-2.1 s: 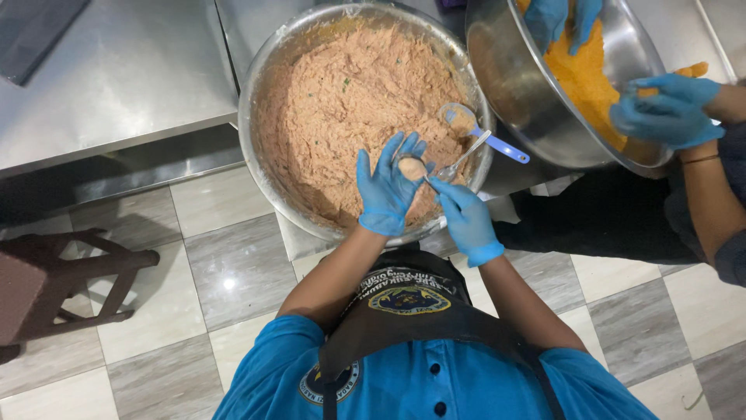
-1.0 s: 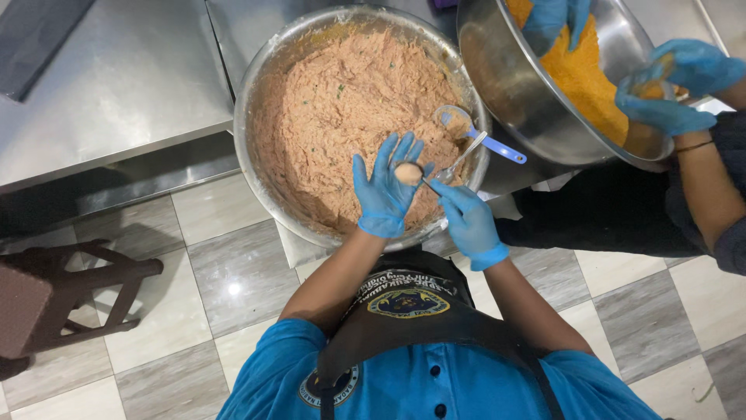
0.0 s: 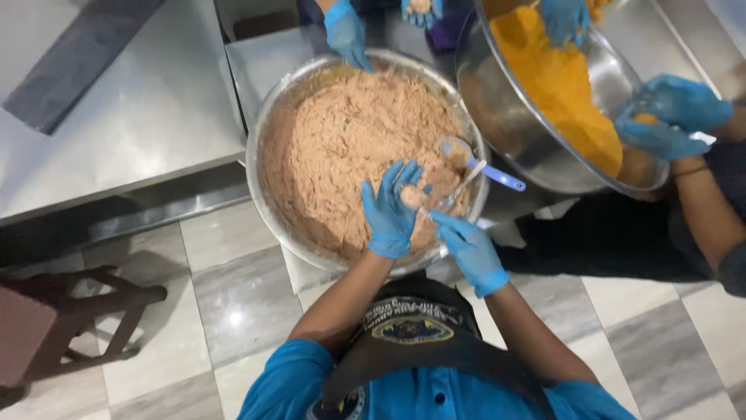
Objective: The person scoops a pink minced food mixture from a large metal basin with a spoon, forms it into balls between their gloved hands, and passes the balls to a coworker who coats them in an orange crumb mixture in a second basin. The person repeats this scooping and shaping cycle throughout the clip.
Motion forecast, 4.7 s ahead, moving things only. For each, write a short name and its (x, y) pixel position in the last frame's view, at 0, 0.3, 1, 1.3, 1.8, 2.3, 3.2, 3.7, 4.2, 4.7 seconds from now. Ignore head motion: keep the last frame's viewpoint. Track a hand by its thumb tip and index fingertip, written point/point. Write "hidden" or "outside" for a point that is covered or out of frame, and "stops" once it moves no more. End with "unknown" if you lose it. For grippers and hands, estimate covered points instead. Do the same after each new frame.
metal spoon: (424, 209) (411, 218) (420, 219) (415, 215) (421, 209) (484, 183) (512, 121) (617, 89) (405, 225) (383, 237)
pink minced food ball: (411, 196) (398, 208) (405, 204) (400, 211) (405, 203) (477, 168) (507, 122) (571, 84) hidden hidden
left hand: (363, 180)/(400, 160) (356, 185)/(397, 166) (358, 183)/(401, 161) (358, 193)/(396, 170) (366, 187)/(406, 157) (376, 178)/(406, 159) (352, 201)/(377, 178) (341, 195)/(368, 171) (276, 235)/(304, 203) (263, 258)/(289, 223)
right hand: (443, 233)/(432, 216) (450, 245)/(433, 226) (440, 234)/(428, 223) (451, 244)/(435, 223) (443, 233)/(435, 217) (507, 215)/(493, 200) (539, 136)/(524, 125) (633, 128)/(633, 104) (448, 238)/(430, 222) (408, 241)/(386, 237)

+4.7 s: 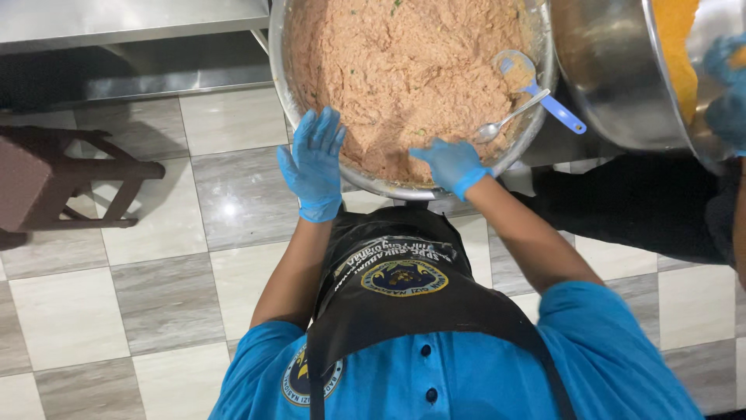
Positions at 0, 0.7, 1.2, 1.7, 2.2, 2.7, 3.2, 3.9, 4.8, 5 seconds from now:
metal spoon: (407, 152) (409, 142) (435, 168) (441, 166) (440, 158) (460, 184) (445, 142) (436, 168) (435, 155) (457, 162)
left hand: (277, 148)/(310, 113) (285, 148)/(319, 115) (290, 143)/(325, 110) (297, 136)/(334, 107) (304, 135)/(341, 107) (297, 135)/(335, 108) (306, 133)/(346, 110) stops
right hand: (433, 162)/(410, 152) (441, 155)/(423, 147) (455, 168)/(440, 164) (472, 175)/(449, 164) (462, 168)/(446, 158) (472, 202)/(463, 178) (468, 167)/(457, 147) (468, 172)/(447, 169) (474, 166)/(452, 162) (477, 168)/(458, 162)

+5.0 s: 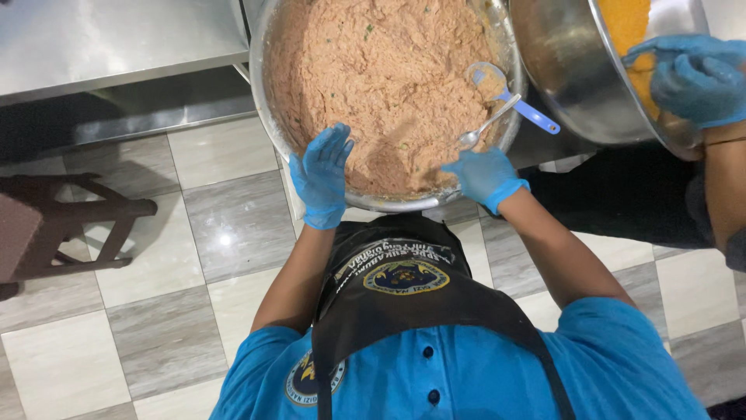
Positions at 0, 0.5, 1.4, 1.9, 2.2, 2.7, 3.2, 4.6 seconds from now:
metal spoon: (441, 171) (426, 182) (433, 171) (433, 168) (423, 171) (418, 184) (419, 169) (420, 178)
pink minced food ball: hidden hidden hidden hidden (415, 181) (411, 189) (403, 172) (400, 174)
left hand: (290, 154)/(328, 130) (289, 156)/(327, 132) (288, 158)/(326, 134) (292, 162)/(329, 139) (291, 163)/(330, 140) (290, 172)/(328, 148) (304, 158)/(337, 138) (357, 134)/(405, 124)
right hand: (461, 175)/(442, 171) (457, 182)/(438, 175) (457, 180)/(441, 174) (458, 175)/(443, 169) (448, 178)/(432, 171) (442, 183)/(428, 182) (445, 169)/(431, 167) (475, 185)/(444, 177)

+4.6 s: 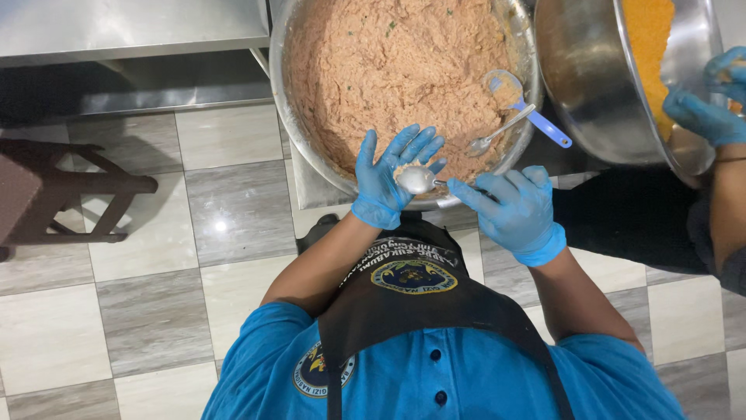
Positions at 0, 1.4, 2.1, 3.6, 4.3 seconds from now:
metal spoon: (429, 181) (414, 182) (411, 164) (423, 171) (427, 150)
pink minced food ball: (408, 175) (359, 163) (382, 160) (402, 165) (401, 167)
left hand: (368, 131)/(417, 126) (317, 140)/(351, 129) (342, 135)/(381, 126) (359, 125)/(409, 113) (362, 124)/(414, 109)
right hand: (482, 194)/(453, 182) (437, 184)/(424, 180) (451, 180)/(433, 167) (463, 191)/(445, 177) (463, 172)/(447, 156)

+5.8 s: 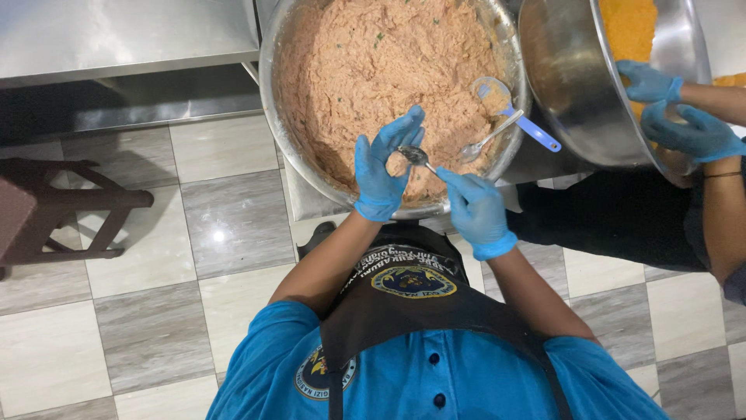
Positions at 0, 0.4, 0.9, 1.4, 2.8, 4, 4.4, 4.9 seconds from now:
metal spoon: (425, 163) (428, 163) (430, 180) (419, 183) (416, 169) (412, 174) (430, 153) (426, 158)
pink minced food ball: (396, 163) (409, 153) (398, 178) (403, 174) (399, 168) (394, 172) (393, 164) (412, 143)
left hand: (360, 137)/(409, 119) (358, 135)/(404, 115) (353, 140)/(401, 127) (357, 131)/(404, 114) (356, 137)/(404, 119) (350, 139)/(396, 121) (347, 132)/(399, 115) (358, 122)/(403, 103)
right hand: (451, 187)/(440, 172) (450, 187)/(441, 171) (470, 199)/(455, 188) (442, 195)/(432, 182) (450, 194)/(436, 177) (447, 198)/(432, 182) (459, 187)/(450, 169) (447, 180)/(437, 165)

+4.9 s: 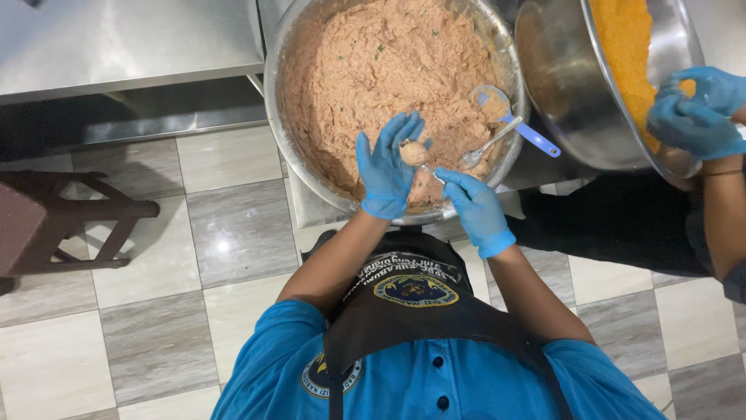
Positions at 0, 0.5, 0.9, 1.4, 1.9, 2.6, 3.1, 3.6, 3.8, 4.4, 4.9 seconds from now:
metal spoon: (427, 168) (428, 172) (428, 164) (422, 186) (580, 104) (516, 90) (639, 64) (412, 156) (425, 152) (378, 153) (383, 182)
pink minced food ball: (413, 153) (399, 159) (402, 162) (407, 168) (575, 75) (506, 91) (607, 49) (607, 49) hidden hidden hidden
left hand: (359, 133)/(403, 114) (365, 134)/(409, 124) (366, 142)/(417, 125) (370, 136)/(414, 115) (331, 150)/(373, 131) (292, 169)/(331, 142) (295, 146)/(337, 122) (261, 151)/(299, 121) (262, 164)/(296, 133) (264, 178)/(299, 147) (263, 177)/(298, 143)
right hand: (447, 190)/(437, 174) (469, 202)/(454, 185) (452, 193)/(446, 176) (441, 206)/(432, 193) (600, 133)/(590, 121) (541, 115)/(531, 100) (648, 118)/(647, 99) (425, 186)/(421, 177) (444, 180)/(441, 162) (408, 175)/(390, 159) (407, 187)/(387, 181)

